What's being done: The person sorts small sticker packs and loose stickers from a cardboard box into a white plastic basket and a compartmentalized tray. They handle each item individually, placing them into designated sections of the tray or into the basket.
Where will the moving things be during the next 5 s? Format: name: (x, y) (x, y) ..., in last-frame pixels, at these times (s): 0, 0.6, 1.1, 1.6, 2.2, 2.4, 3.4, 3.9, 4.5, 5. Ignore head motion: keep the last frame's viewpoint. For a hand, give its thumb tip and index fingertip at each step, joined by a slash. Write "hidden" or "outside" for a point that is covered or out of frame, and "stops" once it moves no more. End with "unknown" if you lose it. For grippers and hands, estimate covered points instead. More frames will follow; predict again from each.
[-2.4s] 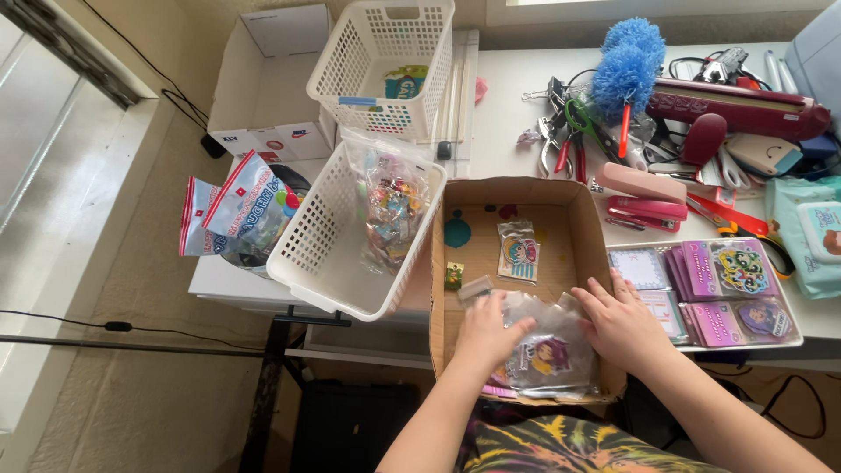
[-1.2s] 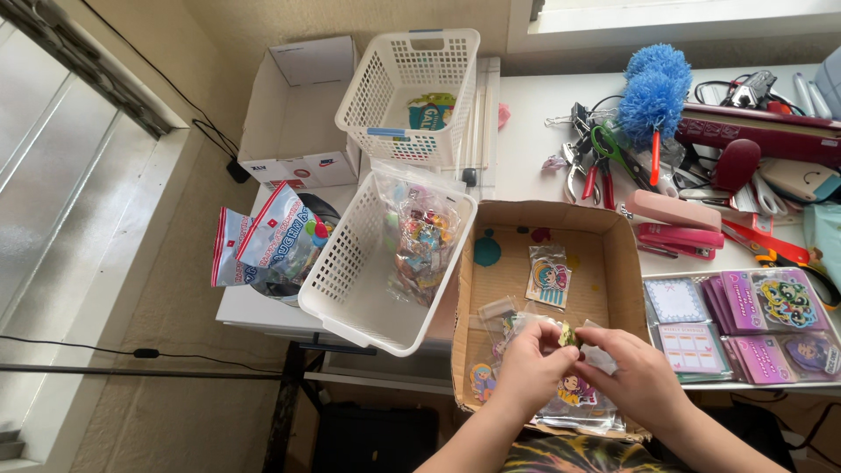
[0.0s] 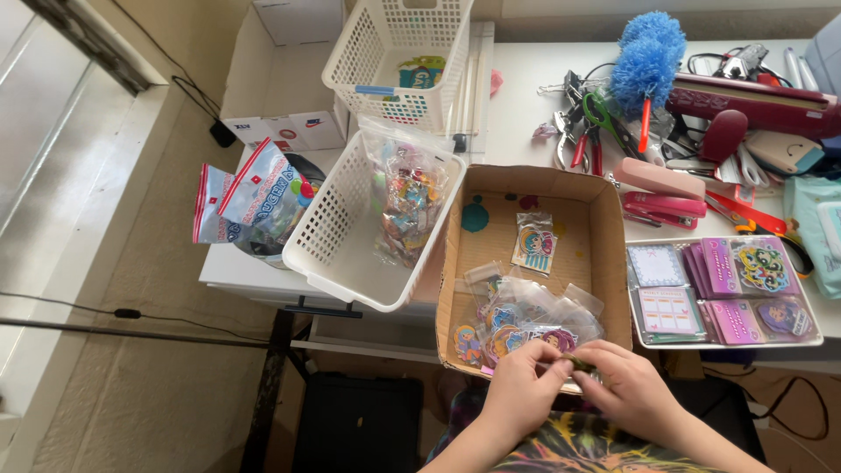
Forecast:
small green and yellow packet: (576, 364) (575, 353) (586, 350) (595, 366) (587, 163) (552, 138) stops
blue striped label sticker pack: (534, 246) (534, 246) (534, 246) (534, 246) (534, 246) (534, 246) (547, 263) (572, 249) (660, 264) (677, 265)
left hand: (569, 364)/(564, 368) (565, 351)/(561, 357) (591, 361)/(570, 372) (592, 360)/(575, 370) (500, 359)/(501, 364) (493, 366)/(495, 369) (504, 360)/(503, 364) (502, 364)/(502, 366) (539, 345)/(531, 344) (549, 343)/(549, 282)
right hand: (576, 375)/(570, 361) (572, 369)/(571, 345) (592, 357)/(591, 371) (596, 371)/(592, 379) (606, 169)/(603, 160) (561, 191)/(559, 188) (561, 280)/(550, 237) (584, 257)/(582, 249) (673, 255)/(669, 249) (708, 304)/(707, 302)

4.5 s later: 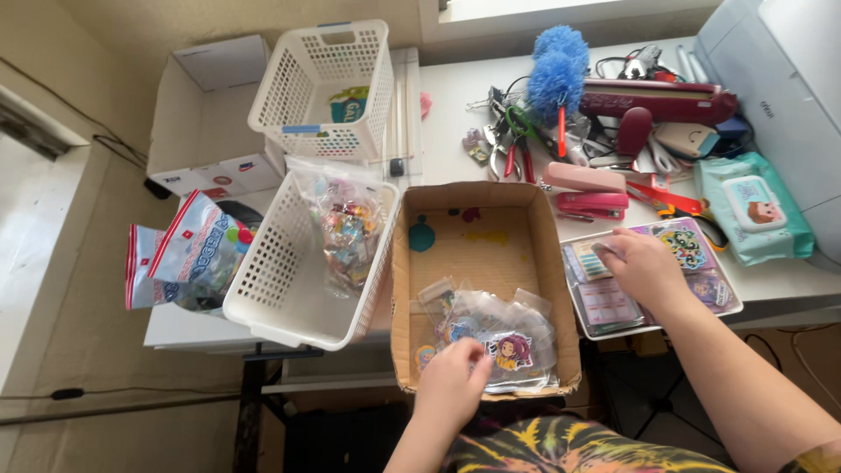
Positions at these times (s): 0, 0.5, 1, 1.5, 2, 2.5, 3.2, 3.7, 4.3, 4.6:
round blue sticker pack with purple header: hidden hidden hidden hidden (548, 343) (636, 363) (707, 300) (699, 297) (690, 297) (690, 297)
left hand: (488, 358)/(482, 357) (506, 350)/(497, 292) (476, 310)/(456, 262) (479, 380)/(473, 348) (545, 358)/(535, 366) (615, 372)/(613, 386) (626, 414)/(626, 412) (640, 419)/(637, 418) (590, 402)/(590, 396) (518, 389)/(517, 381)
right hand: (600, 250)/(598, 244) (634, 293)/(634, 291) (558, 338)/(554, 330) (549, 325)/(548, 306) (587, 343)/(571, 338) (636, 378)/(632, 351) (709, 293)/(702, 282) (635, 346)/(641, 303) (664, 323)/(646, 301) (664, 329)/(664, 306)

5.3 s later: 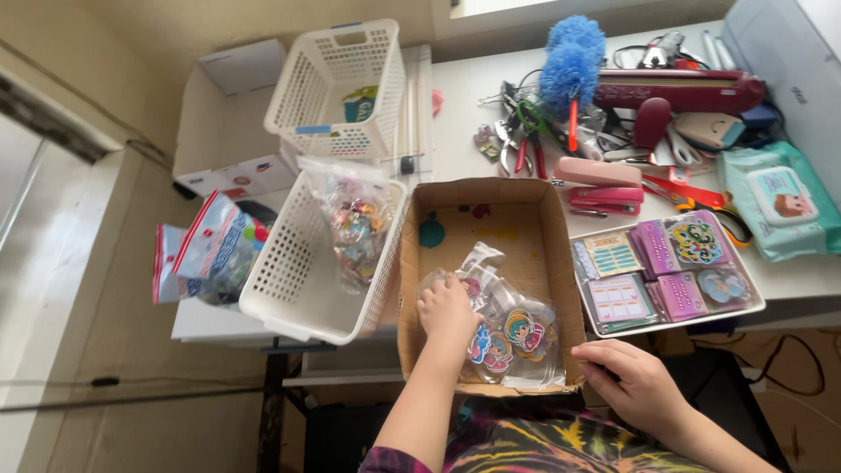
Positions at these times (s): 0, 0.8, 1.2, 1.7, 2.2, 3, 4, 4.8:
black and white sticker pack: hidden (538, 316) (521, 325) (501, 317) (498, 320) (425, 328) (401, 369) (451, 334)
purple-haired girl sticker pack: (467, 288) (521, 307) (555, 319) (564, 329) (563, 355) (553, 341) hidden hidden
blue cartoon sticker pack: hidden hidden hidden hidden hidden hidden (469, 295) (509, 296)
left hand: (484, 317)/(447, 275) (537, 344)/(528, 302) (521, 334)/(516, 321) (502, 319)/(506, 305) (501, 324)/(489, 313) (411, 334)/(402, 328) (391, 380)/(385, 354) (469, 315)/(472, 295)
right hand: (585, 369)/(575, 355) (530, 335)/(523, 318) (543, 326)/(547, 300) (577, 305)/(577, 309) (573, 322)/(574, 324) (546, 326)/(546, 325) (492, 313)/(476, 300) (527, 327)/(514, 308)

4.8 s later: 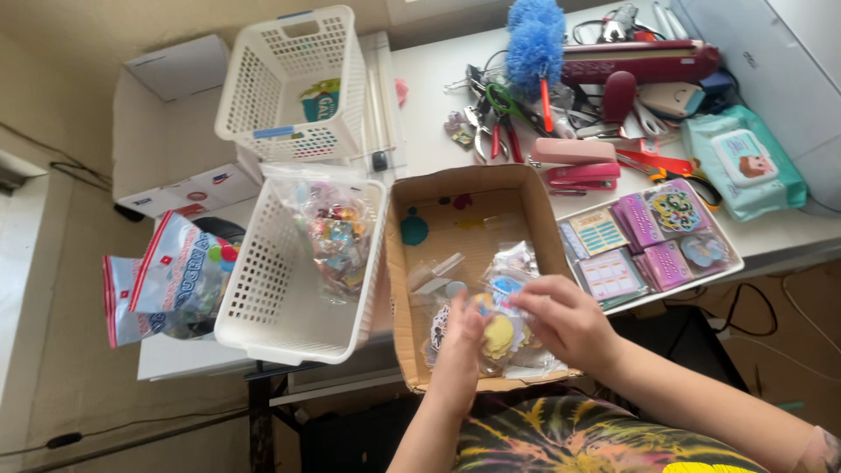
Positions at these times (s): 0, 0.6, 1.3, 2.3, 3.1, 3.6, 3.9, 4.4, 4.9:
purple-haired girl sticker pack: hidden hidden (540, 371) hidden (489, 356) (489, 356) (489, 356) hidden hidden
blue cartoon sticker pack: (507, 286) (576, 284) (520, 280) (530, 350) (609, 383) (618, 337) (618, 300) (602, 275) (612, 276)
left hand: (470, 312)/(465, 289) (544, 314)/(573, 299) (507, 344)/(499, 307) (490, 317)/(500, 301) (616, 378)/(611, 356) (607, 318)/(627, 311) (589, 314)/(570, 292) (482, 333)/(475, 318) (536, 364)/(502, 314)
right hand: (530, 316)/(514, 298) (578, 375)/(563, 363) (556, 279)/(553, 274) (521, 311)/(517, 299) (614, 321)/(592, 313) (625, 340)/(612, 317) (632, 302)/(619, 291) (618, 280)/(607, 264) (566, 310)/(560, 297)

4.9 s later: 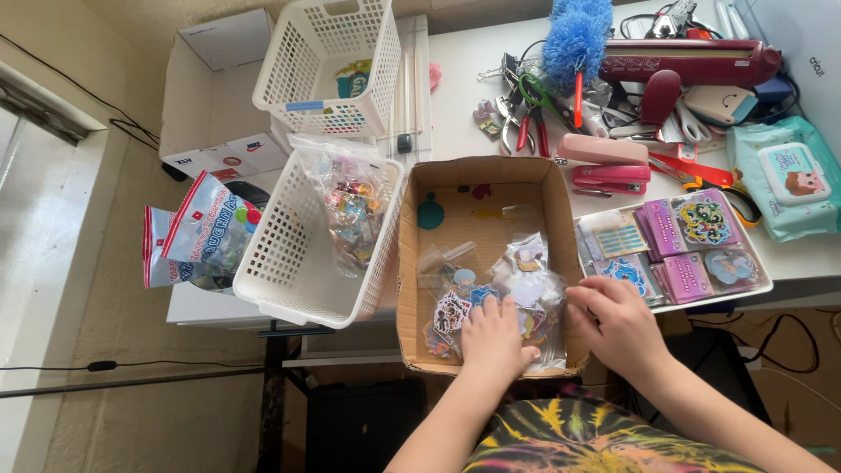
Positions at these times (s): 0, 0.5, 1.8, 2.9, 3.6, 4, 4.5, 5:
pastel cartoon girl sticker pack: hidden (520, 315) (588, 319) (650, 263) (652, 272) (653, 279) stops
purple-haired girl in yellow sticker pack: hidden hidden (547, 330) (543, 359) (531, 344) (462, 345) (441, 361) (445, 356)
left hand: (534, 356)/(507, 303) (464, 308)/(466, 279) (566, 330)/(560, 305) (532, 323)/(531, 312) (505, 322)/(505, 310) (447, 317)/(441, 305) (387, 310)/(434, 315) (435, 322)/(437, 308)
right hand: (571, 306)/(566, 292) (550, 318)/(548, 309) (584, 322)/(573, 313) (650, 265)/(676, 234) (622, 286)/(631, 262) (529, 330)/(506, 310) (531, 302)/(524, 299) (562, 289)/(555, 288)

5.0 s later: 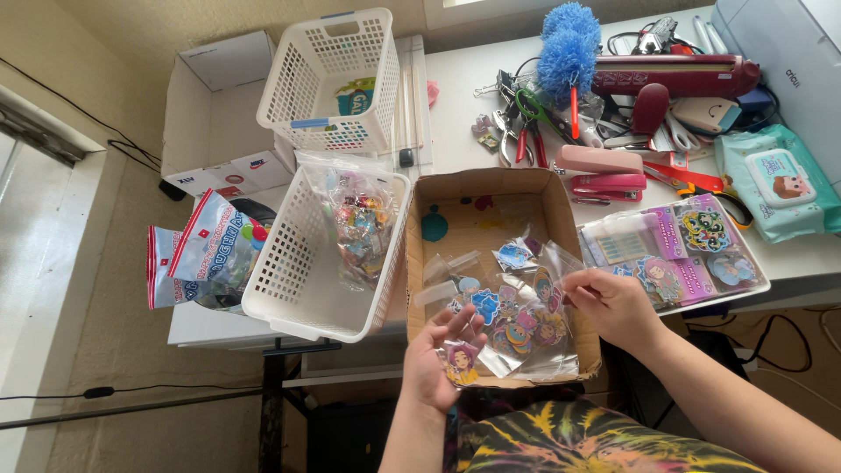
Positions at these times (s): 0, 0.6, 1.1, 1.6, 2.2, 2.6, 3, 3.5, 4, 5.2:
purple-haired girl in yellow sticker pack: (460, 363) (428, 399) (419, 419) (424, 421) (445, 388) hidden hidden hidden (663, 356) (610, 425)
rainbow cartoon sticker pack: hidden hidden hidden hidden (491, 289) (553, 336) (606, 346) (667, 357) (720, 328) (737, 227)
left hand: (449, 329)/(450, 315) (418, 351)/(414, 354) (403, 374)/(402, 374) (408, 375)/(407, 375) (418, 354)/(423, 322) (526, 327)/(549, 328) (589, 326)/(582, 358) (682, 368)/(691, 376) (685, 362)/(679, 344) (580, 372)/(580, 349)
right hand: (572, 292)/(565, 291) (533, 287)/(531, 278) (505, 266)/(490, 260) (471, 335)/(455, 333) (497, 272)/(505, 265) (557, 319)/(555, 289) (609, 353)/(616, 317) (668, 369)/(661, 333) (743, 329)/(738, 319) (747, 228)/(747, 216)

